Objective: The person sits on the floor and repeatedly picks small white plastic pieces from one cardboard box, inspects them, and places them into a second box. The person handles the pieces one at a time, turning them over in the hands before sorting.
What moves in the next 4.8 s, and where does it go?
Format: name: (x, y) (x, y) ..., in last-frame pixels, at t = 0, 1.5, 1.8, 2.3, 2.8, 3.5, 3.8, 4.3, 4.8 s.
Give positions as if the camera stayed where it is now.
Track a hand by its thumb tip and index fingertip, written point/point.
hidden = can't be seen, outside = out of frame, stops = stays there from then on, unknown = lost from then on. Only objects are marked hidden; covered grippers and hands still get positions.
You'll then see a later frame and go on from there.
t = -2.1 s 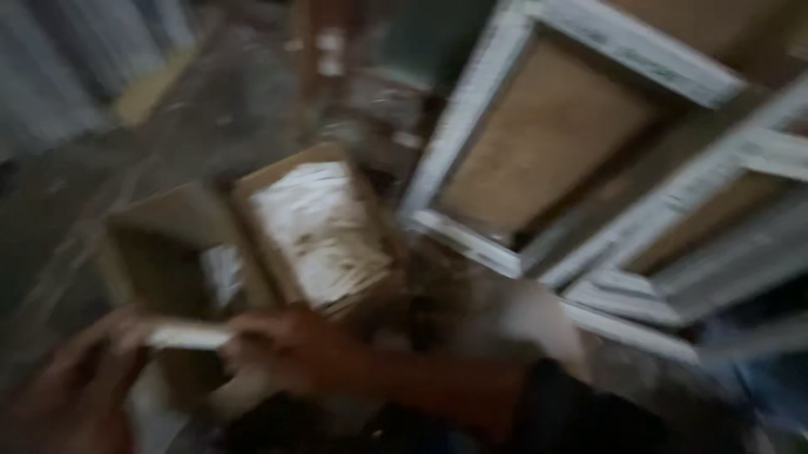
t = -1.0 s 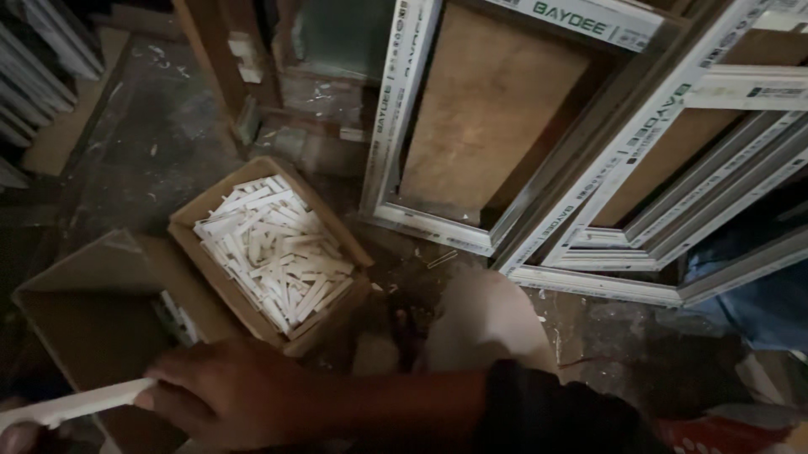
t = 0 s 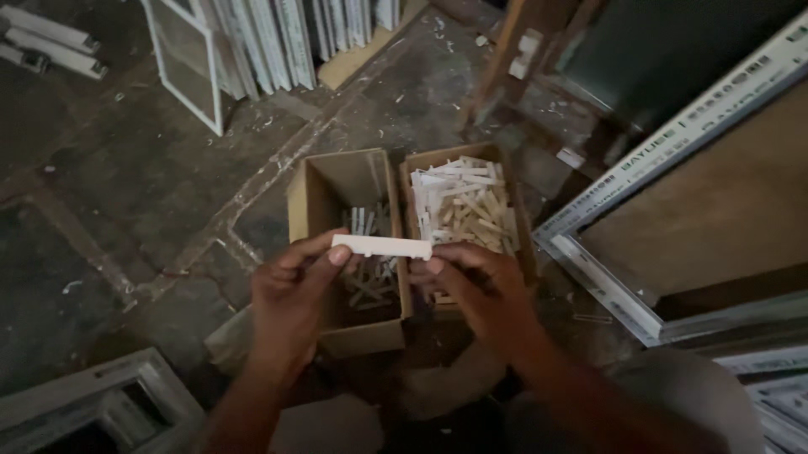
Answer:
small white plastic piece: hidden hidden hidden hidden hidden hidden hidden (436, 246) (322, 222)
left hand: (340, 252)/(344, 235) (336, 252)/(305, 225) (306, 226)/(286, 211) (291, 234)/(280, 221) (315, 245)/(305, 228) (329, 247)/(317, 227) (343, 251)/(331, 229) (367, 259)/(357, 239) (334, 224)/(353, 221)
right hand: (435, 262)/(421, 252) (516, 198)/(515, 186) (490, 217)/(484, 212) (440, 251)/(448, 251) (444, 246)/(456, 243) (439, 268)/(445, 264) (439, 265)/(442, 261) (442, 259)/(448, 262) (430, 226)/(430, 224)

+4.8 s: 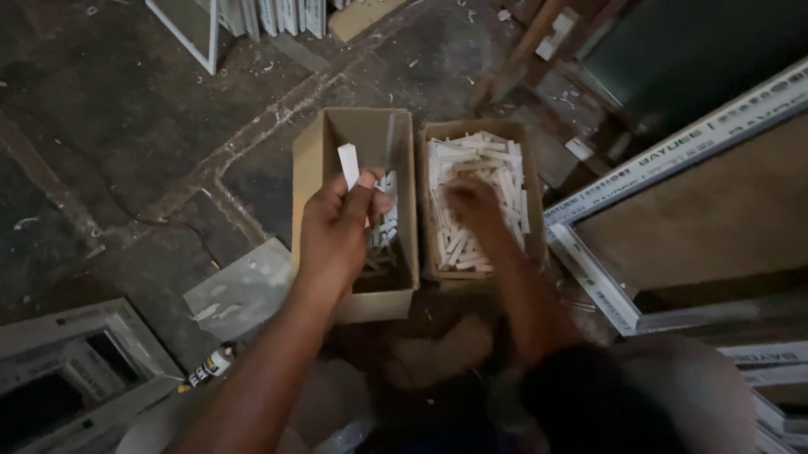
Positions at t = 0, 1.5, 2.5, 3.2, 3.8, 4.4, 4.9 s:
small white plastic piece: (352, 177) (417, 217) (440, 233) (450, 242) (442, 226) (451, 223) (455, 222)
small white plastic piece: hidden (463, 225) (451, 243) (470, 222) (469, 215) (465, 216) (462, 215)
left hand: (368, 180)/(383, 180) (420, 235)/(419, 206) (439, 259)/(439, 218) (449, 263)/(446, 222) (423, 246)/(432, 219) (424, 244)/(433, 218) (415, 241)/(428, 209)
right hand: (444, 197)/(444, 195) (467, 237)/(466, 227) (451, 254)/(455, 230) (467, 232)/(476, 215) (502, 222)/(491, 192) (506, 219)/(494, 205) (501, 211)/(489, 198)

